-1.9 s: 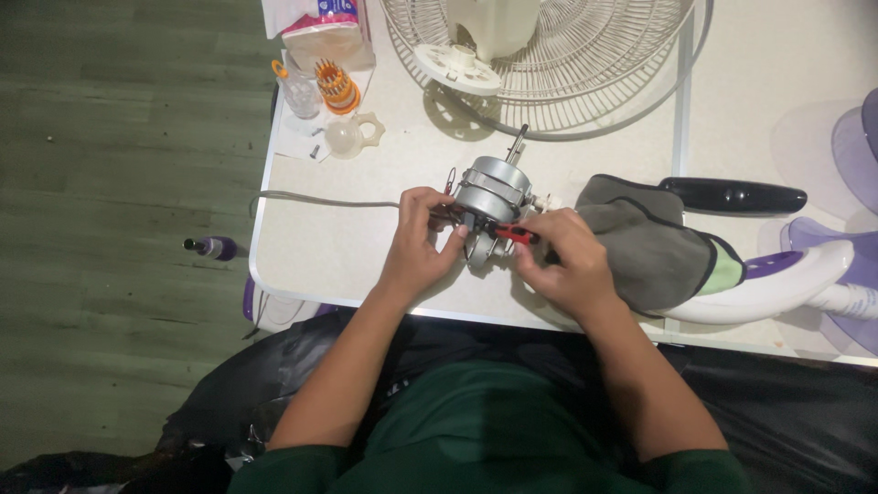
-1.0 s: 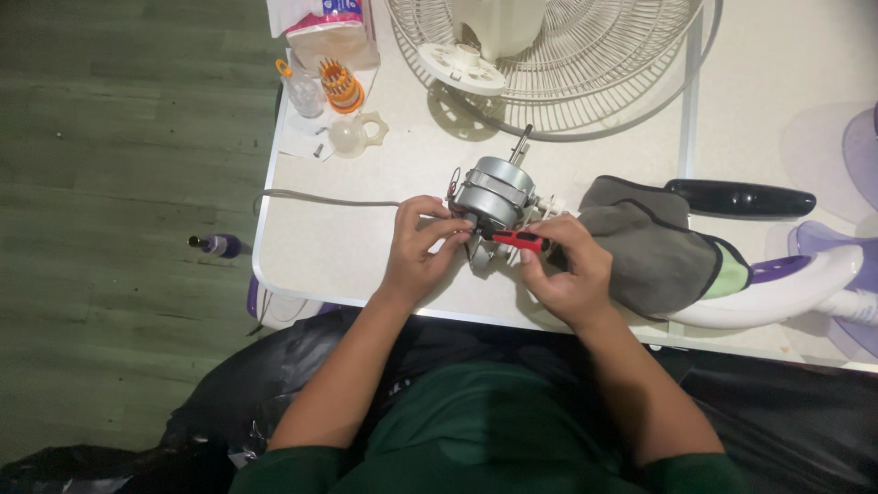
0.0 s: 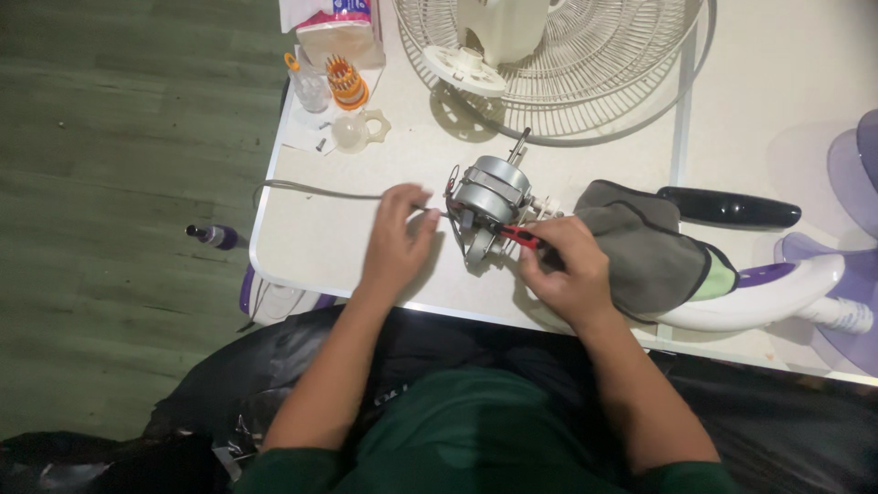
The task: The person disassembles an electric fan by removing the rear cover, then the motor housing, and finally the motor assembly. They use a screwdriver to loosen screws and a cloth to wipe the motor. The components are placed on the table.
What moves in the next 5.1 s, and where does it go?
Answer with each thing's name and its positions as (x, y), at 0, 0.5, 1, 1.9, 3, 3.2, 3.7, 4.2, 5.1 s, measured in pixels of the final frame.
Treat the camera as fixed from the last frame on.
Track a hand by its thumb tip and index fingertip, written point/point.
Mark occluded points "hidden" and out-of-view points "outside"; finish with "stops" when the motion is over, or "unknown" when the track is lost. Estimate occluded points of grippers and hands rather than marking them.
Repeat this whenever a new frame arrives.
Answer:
red and black screwdriver: (524, 239) (514, 247) (513, 246) (517, 247) (539, 250) (527, 252) (522, 245) (516, 251) (522, 240)
left hand: (433, 215)/(425, 201) (473, 239)/(460, 178) (467, 237)/(460, 180) (472, 242)/(464, 187) (470, 244)/(466, 220) (469, 246)/(468, 227) (449, 213)/(441, 226) (456, 221)/(452, 217) (392, 235)/(367, 208)
right hand: (528, 247)/(535, 230) (512, 254)/(528, 240) (508, 254)/(525, 243) (514, 252)/(528, 247) (540, 256)/(557, 238) (529, 261)/(545, 242) (522, 250)/(539, 240) (516, 263)/(529, 250) (522, 249)/(538, 240)

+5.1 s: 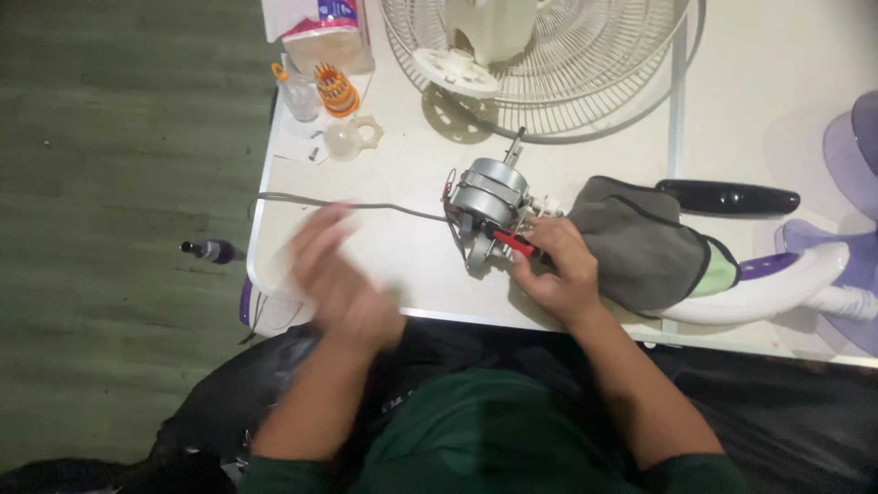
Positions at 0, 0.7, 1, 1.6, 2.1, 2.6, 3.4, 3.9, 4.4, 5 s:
red and black screwdriver: (517, 243) (517, 237) (515, 241) (526, 244) (513, 241) (525, 252) (539, 244) (517, 233) (504, 235) (507, 233)
left hand: (387, 244)/(360, 218) (334, 203)/(320, 204) (415, 180)/(409, 189) (458, 222)/(446, 215) (462, 227)/(461, 215) (475, 237)/(458, 214) (468, 243)/(451, 216) (459, 241)/(450, 224) stops
right hand: (517, 252)/(532, 242) (517, 249)/(527, 237) (515, 248)/(527, 236) (525, 246)/(539, 237) (513, 253)/(523, 237) (524, 261)/(537, 249) (536, 249)/(549, 235) (522, 245)/(525, 226) (512, 251)/(514, 235) (514, 242)/(512, 221)

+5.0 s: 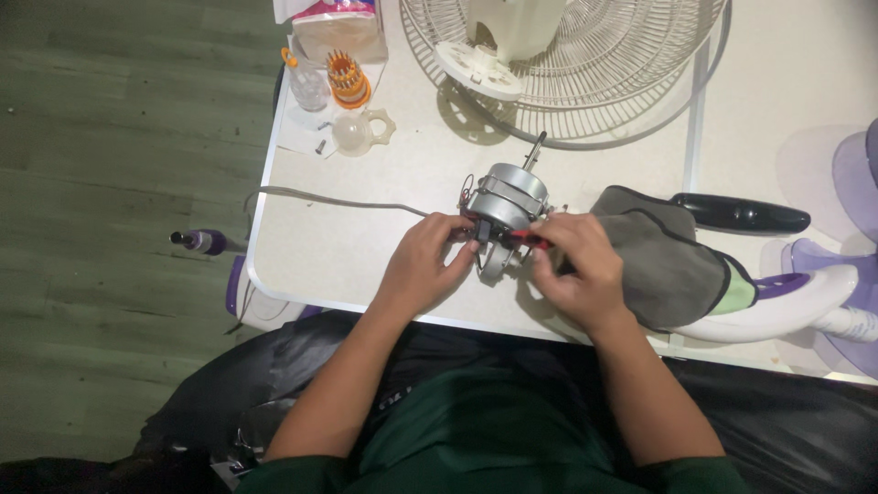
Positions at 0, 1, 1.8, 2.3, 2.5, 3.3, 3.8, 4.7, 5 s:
red and black screwdriver: (531, 239) (556, 237) (524, 229) (586, 224) (586, 226) (517, 218) (512, 233) hidden hidden
left hand: (474, 246)/(468, 227) (488, 262)/(479, 233) (506, 278)/(499, 243) (498, 250)/(485, 236) (481, 239)/(471, 235) (500, 273)/(480, 225) (495, 276)/(466, 210) (502, 284)/(477, 200) (500, 290)/(478, 199)
right hand: (537, 248)/(538, 228) (564, 242)/(566, 215) (530, 237)/(520, 205) (594, 228)/(602, 201) (597, 231)/(603, 205) (520, 230)/(497, 189) (525, 251)/(503, 215) (533, 257)/(514, 222) (539, 258)/(513, 223)

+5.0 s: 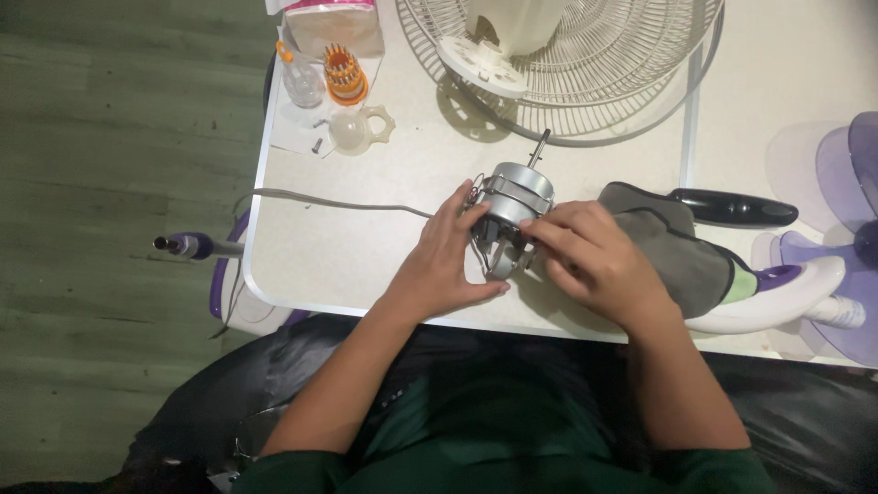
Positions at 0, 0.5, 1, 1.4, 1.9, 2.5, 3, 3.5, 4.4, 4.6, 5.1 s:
red and black screwdriver: hidden (558, 239) hidden hidden hidden hidden hidden (558, 248) (581, 236) (585, 237) (499, 238)
silver fan motor on white neck: (514, 200) (518, 207) (517, 207) (517, 207) (520, 205) (520, 205) (519, 205) (519, 209) (521, 207) (528, 209) (537, 211)
left hand: (504, 290)/(483, 200) (503, 286)/(485, 194) (511, 290)/(484, 194) (510, 290)/(480, 193) (509, 289)/(480, 195) (508, 290)/(481, 195) (508, 290)/(481, 196) (504, 287)/(482, 208) (507, 293)/(477, 201) (510, 268)/(487, 208) (501, 255)/(495, 229)
right hand: (547, 259)/(524, 225) (565, 250)/(572, 222) (550, 260)/(529, 230) (545, 264)/(517, 237) (555, 263)/(529, 232) (531, 265)/(518, 233) (553, 255)/(547, 228) (566, 259)/(567, 234) (589, 243)/(605, 220) (589, 245)/(608, 219) (544, 267)/(552, 217)

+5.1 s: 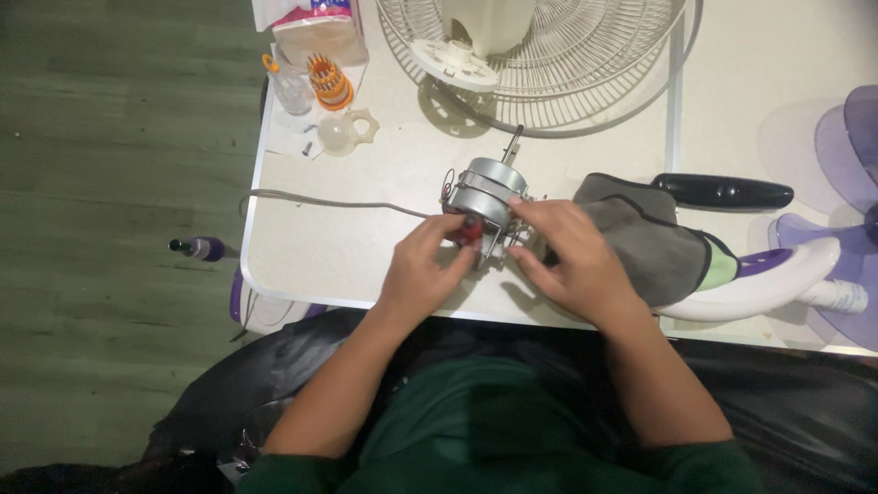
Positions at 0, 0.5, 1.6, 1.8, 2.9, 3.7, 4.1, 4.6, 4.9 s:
red and black screwdriver: (469, 229) (452, 224) (436, 233) (437, 234) (462, 232) (503, 244) (612, 249) (602, 249) (601, 241)
left hand: (472, 246)/(466, 221) (468, 235)/(456, 207) (457, 238)/(443, 218) (457, 238)/(442, 216) (475, 242)/(465, 223) (494, 260)/(479, 236) (449, 260)/(447, 194) (481, 267)/(508, 200) (484, 274)/(506, 200)
right hand: (510, 255)/(512, 204) (520, 248)/(532, 190) (522, 245)/(537, 189) (533, 239)/(546, 183) (522, 246)/(515, 223) (487, 249)/(498, 228) (643, 230)/(642, 218) (627, 228)/(625, 224) (628, 218)/(624, 216)

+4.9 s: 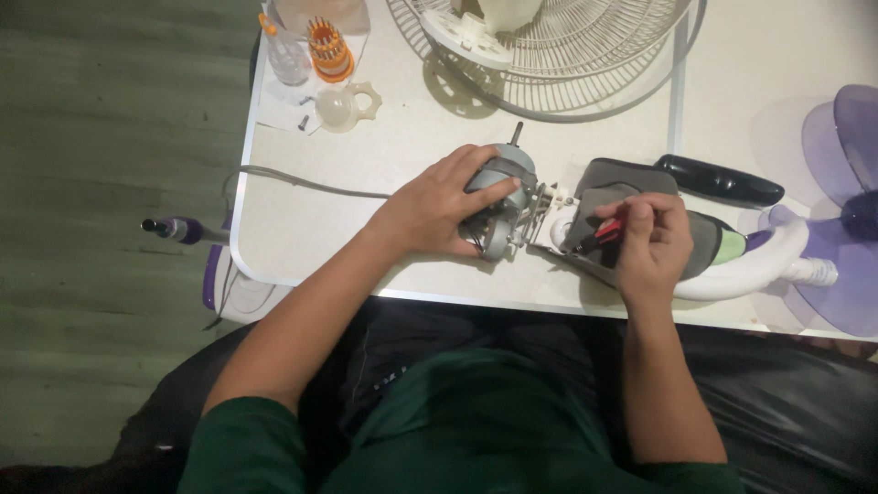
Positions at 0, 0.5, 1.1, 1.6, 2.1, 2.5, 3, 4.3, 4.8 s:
red and black screwdriver: (609, 228) (583, 224) (575, 196) hidden hidden hidden hidden hidden hidden
silver fan motor on white neck: (502, 185) (500, 185) (518, 177) (543, 166) (555, 156) (552, 148) (553, 147) (560, 130) (563, 130)
left hand: (489, 257)/(519, 181) (485, 253)/(519, 173) (516, 238)/(543, 146) (551, 219)/(565, 127) (583, 203)/(571, 112) (568, 192)/(559, 85) (549, 205)/(549, 175) (565, 170)/(556, 148) (571, 198)/(565, 147)
right hand: (639, 205)/(632, 203) (592, 213)/(580, 206) (516, 241)/(529, 179) (552, 216)/(564, 147) (570, 200)/(578, 126) (571, 191)/(580, 119) (572, 183)/(587, 117) (580, 163)/(591, 93) (580, 162)/(591, 93)

